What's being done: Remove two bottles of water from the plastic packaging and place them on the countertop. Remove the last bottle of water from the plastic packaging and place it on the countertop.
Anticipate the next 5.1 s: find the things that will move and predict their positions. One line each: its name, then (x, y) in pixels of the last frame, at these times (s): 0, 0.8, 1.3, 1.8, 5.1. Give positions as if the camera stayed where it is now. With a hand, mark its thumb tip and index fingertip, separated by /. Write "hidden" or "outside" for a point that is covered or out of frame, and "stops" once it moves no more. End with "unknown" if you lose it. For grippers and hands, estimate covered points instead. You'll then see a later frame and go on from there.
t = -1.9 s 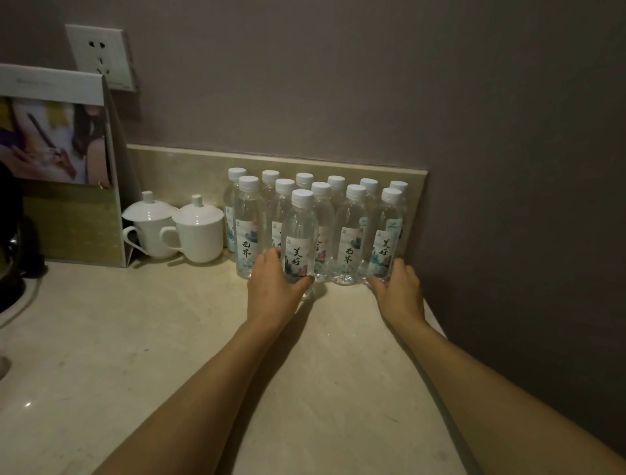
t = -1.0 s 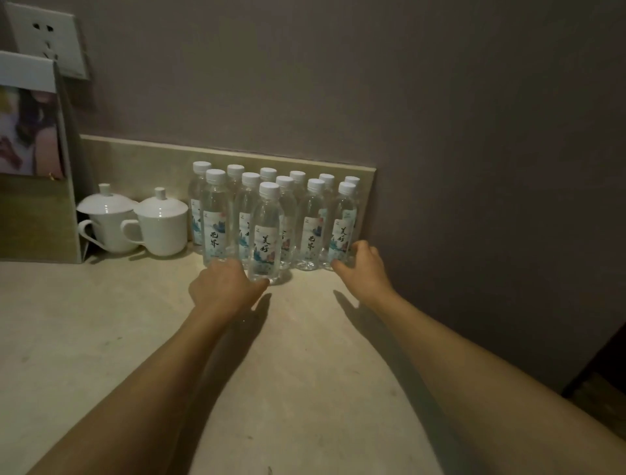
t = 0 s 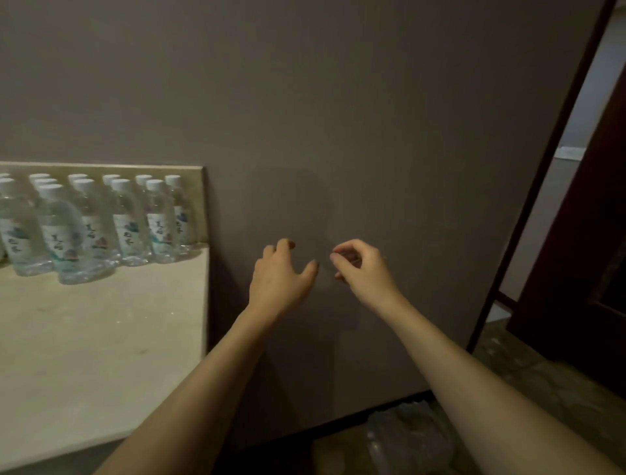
left hand: (318, 259)/(293, 242) (393, 291)/(389, 292) (377, 336)/(381, 336) (394, 360)/(397, 357) (393, 402)/(380, 415)
right hand: (331, 255)/(332, 255) (398, 296)/(397, 295) (395, 339)/(392, 336) (404, 364)/(403, 362) (406, 392)/(409, 386)

